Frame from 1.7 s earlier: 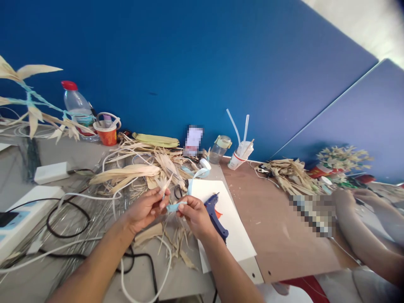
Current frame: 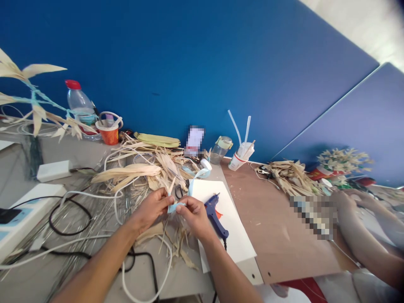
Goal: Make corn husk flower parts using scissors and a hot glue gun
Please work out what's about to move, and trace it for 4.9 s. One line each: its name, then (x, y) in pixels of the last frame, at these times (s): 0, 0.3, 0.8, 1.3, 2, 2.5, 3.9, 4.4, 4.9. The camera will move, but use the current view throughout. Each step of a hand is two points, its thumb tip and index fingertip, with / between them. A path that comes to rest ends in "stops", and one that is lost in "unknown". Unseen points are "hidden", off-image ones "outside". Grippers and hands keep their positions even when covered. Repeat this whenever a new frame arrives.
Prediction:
corn husk flower on wire stem with blue tape: (169, 199) (165, 194) (170, 195) (172, 194) (167, 194) (168, 196) (157, 186) stops
black-handled scissors: (180, 191) (180, 191) (180, 191) (180, 191) (180, 191) (180, 191) (180, 186) (201, 172) (197, 184)
left hand: (177, 196)/(170, 202) (172, 190)/(167, 196) (174, 192)/(171, 198) (174, 192)/(174, 193) (169, 188)/(166, 197) (174, 192)/(173, 200) (157, 180)/(158, 187) (157, 180)/(159, 185) (158, 181)/(160, 185)
right hand: (176, 206)/(178, 212) (186, 196)/(180, 205) (173, 205)/(175, 208) (178, 203)/(181, 208) (187, 194)/(180, 199) (185, 194)/(186, 200) (178, 191)/(183, 181) (201, 168)/(197, 164) (198, 186)/(190, 179)

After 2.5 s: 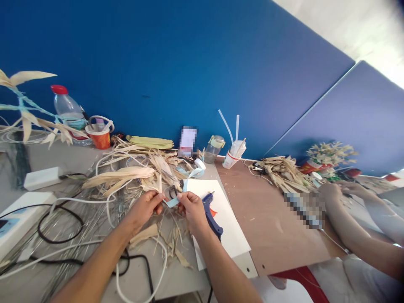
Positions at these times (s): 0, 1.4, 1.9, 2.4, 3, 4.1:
corn husk flower on wire stem with blue tape: (162, 197) (150, 188) stops
black-handled scissors: (174, 190) (175, 187) (193, 172) (188, 184) (177, 208) (168, 214)
left hand: (167, 193)/(167, 201) (150, 182)/(151, 189) (150, 182)/(152, 187) (151, 183)/(154, 187) (154, 186)/(151, 185) (154, 186)/(153, 184)
right hand: (178, 194)/(179, 200) (172, 192)/(177, 182) (192, 168)/(189, 164) (190, 185)/(183, 179) (172, 210)/(168, 202) (165, 219)/(163, 215)

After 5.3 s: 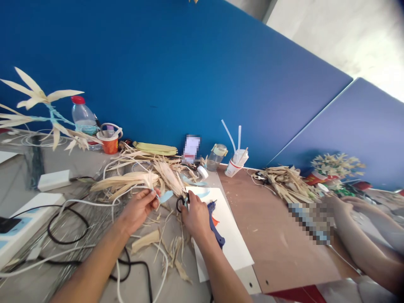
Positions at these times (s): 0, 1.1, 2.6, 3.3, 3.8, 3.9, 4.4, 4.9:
corn husk flower on wire stem with blue tape: (156, 195) (159, 198) (164, 206) (167, 206) stops
left hand: (159, 192)/(158, 193) (162, 197)/(159, 198) (170, 203)/(164, 213) (170, 204)/(168, 212) (170, 200)/(171, 202) (170, 201)/(170, 204) (168, 202)/(167, 209) (173, 205)/(172, 205)
right hand: (184, 205)/(188, 192) (165, 200)/(165, 206) (166, 208)/(170, 215) (169, 201)/(177, 210) (171, 200)/(171, 204) (171, 201)/(171, 206) (172, 202)/(173, 207) (173, 202)/(178, 208)

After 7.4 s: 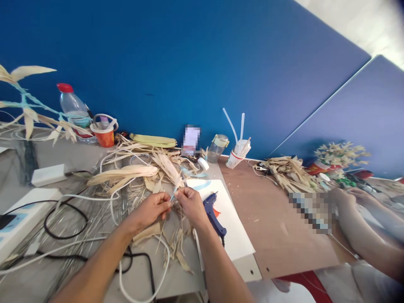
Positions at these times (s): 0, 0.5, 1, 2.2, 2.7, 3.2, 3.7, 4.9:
corn husk flower on wire stem with blue tape: (173, 195) (173, 193) (175, 192) (169, 198) (167, 197) (163, 193) stops
left hand: (175, 203)/(170, 207) (172, 202)/(168, 205) (167, 192)/(169, 193) (172, 197)/(169, 203) (169, 195)/(167, 200) (165, 189)/(162, 194) (165, 187)/(160, 190) (163, 190)/(159, 188)
right hand: (176, 192)/(178, 198) (176, 192)/(175, 198) (176, 194)/(177, 200) (171, 199)/(175, 206) (172, 198)/(174, 203) (169, 198)/(171, 199) (158, 204)/(163, 208) (163, 202)/(167, 206)

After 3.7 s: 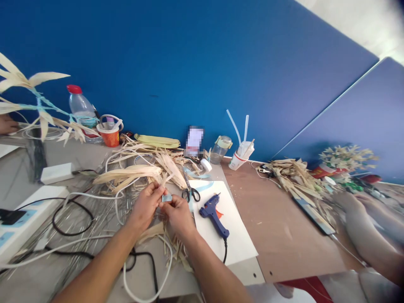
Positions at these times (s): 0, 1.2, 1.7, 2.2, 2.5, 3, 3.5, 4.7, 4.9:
right hand: (162, 203)/(167, 207) (167, 202)/(171, 206) (167, 203)/(171, 207) (167, 203)/(171, 208) (167, 199)/(168, 205) (166, 201)/(169, 197) (173, 195)/(169, 197) (168, 195)/(169, 197) (171, 194)/(170, 196)

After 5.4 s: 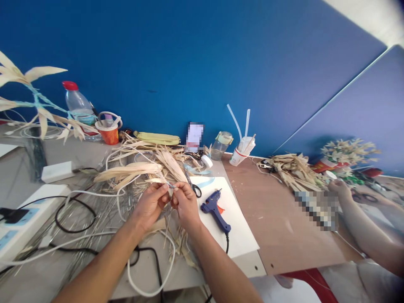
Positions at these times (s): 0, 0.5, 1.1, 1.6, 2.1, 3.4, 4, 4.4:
left hand: (171, 185)/(168, 186) (175, 191)/(174, 188) (174, 190)/(174, 190) (171, 187)/(170, 188) (169, 184)/(165, 183) (168, 185)/(165, 180) (167, 183)/(160, 186) (168, 182)/(160, 189)
right hand: (175, 188)/(174, 189) (178, 187)/(174, 188) (173, 190)/(176, 189) (174, 190)/(175, 190) (172, 191)/(175, 189) (170, 195)/(173, 199) (171, 192)/(174, 199) (171, 193)/(171, 202)

